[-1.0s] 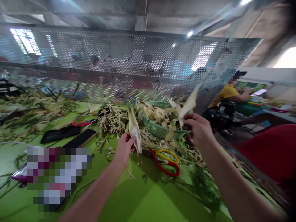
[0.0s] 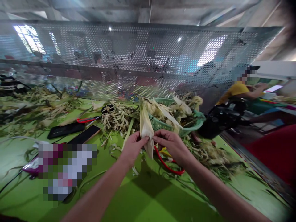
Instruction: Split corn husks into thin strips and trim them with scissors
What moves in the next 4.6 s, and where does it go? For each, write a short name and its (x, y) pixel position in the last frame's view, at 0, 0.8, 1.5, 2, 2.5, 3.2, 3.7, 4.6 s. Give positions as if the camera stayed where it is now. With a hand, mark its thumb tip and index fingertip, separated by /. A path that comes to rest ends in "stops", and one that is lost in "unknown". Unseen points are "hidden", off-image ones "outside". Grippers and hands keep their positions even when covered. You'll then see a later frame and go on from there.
pale green corn husk: (146, 126) (146, 124) (149, 123) (151, 122) (125, 120) (142, 128) (149, 125) (149, 127)
narrow corn husk strip: hidden hidden hidden hidden (160, 142) (155, 125) stops
left hand: (150, 137)/(150, 134) (150, 138)/(150, 135) (148, 140)/(148, 141) (152, 140)/(150, 143) (120, 120)/(122, 126) (145, 136)/(143, 134) (149, 138)/(149, 140) (149, 140)/(148, 141)
right hand: (153, 137)/(154, 141) (153, 139)/(154, 141) (155, 141)/(155, 143) (157, 142)/(155, 139) (159, 135)/(160, 135) (152, 140)/(153, 140) (152, 139)/(154, 137) (151, 142)/(149, 140)

